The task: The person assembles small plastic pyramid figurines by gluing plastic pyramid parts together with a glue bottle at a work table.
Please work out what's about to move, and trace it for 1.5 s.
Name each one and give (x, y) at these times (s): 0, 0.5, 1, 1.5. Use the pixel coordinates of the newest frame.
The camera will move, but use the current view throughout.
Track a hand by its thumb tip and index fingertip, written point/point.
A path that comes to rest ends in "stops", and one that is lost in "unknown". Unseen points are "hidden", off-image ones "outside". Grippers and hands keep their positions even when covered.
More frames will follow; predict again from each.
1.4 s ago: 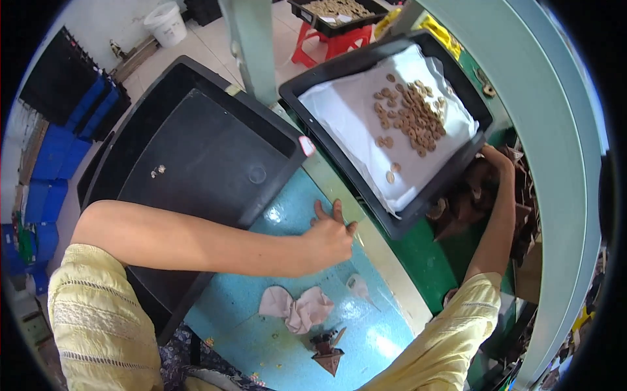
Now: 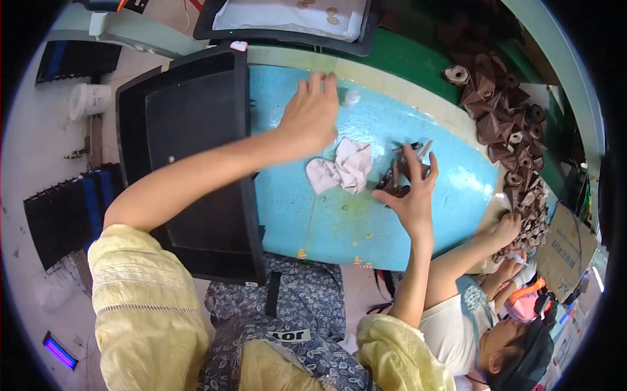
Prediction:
brown plastic pyramid figurine with stem: (411, 164) (274, 143) (292, 150) (292, 150)
brown plastic pyramid figurine: (394, 183) (276, 181) (291, 185) (291, 185)
left hand: (336, 123)/(343, 90) (265, 245)/(253, 240) (281, 269)/(286, 263) (375, 228)/(385, 214)
right hand: (380, 191)/(407, 149) (284, 183)/(296, 153) (532, 207)/(540, 228) (531, 216)/(529, 239)

